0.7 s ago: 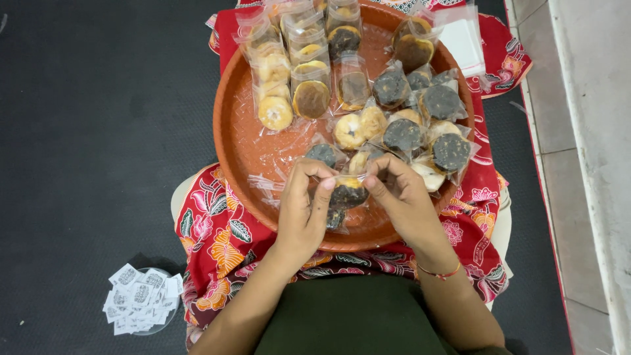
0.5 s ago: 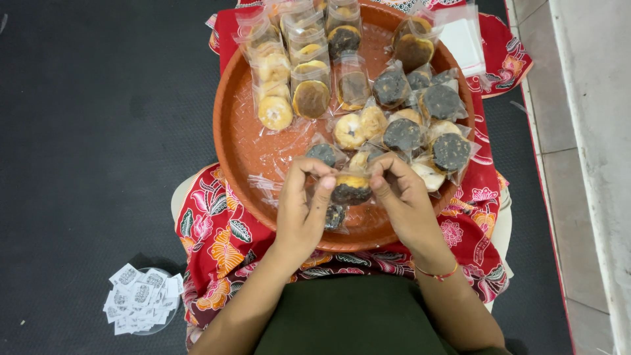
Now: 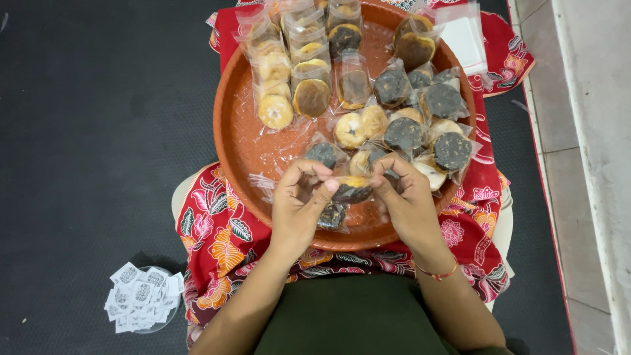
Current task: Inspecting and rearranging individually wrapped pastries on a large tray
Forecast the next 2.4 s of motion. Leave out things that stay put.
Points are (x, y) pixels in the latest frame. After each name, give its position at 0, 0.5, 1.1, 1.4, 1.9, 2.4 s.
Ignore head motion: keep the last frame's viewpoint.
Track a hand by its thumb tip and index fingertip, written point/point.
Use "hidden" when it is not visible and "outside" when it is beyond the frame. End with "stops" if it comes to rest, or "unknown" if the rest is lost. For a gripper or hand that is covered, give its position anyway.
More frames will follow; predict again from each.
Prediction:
wrapped round yellow pastry with dark topping: (352, 188) (348, 182) (344, 181) (342, 177) (342, 169) (351, 171)
left hand: (338, 181)/(332, 176) (322, 172)/(322, 183) (324, 176)/(322, 183) (325, 176)/(323, 180) (325, 177)/(321, 184) (329, 184)/(321, 193)

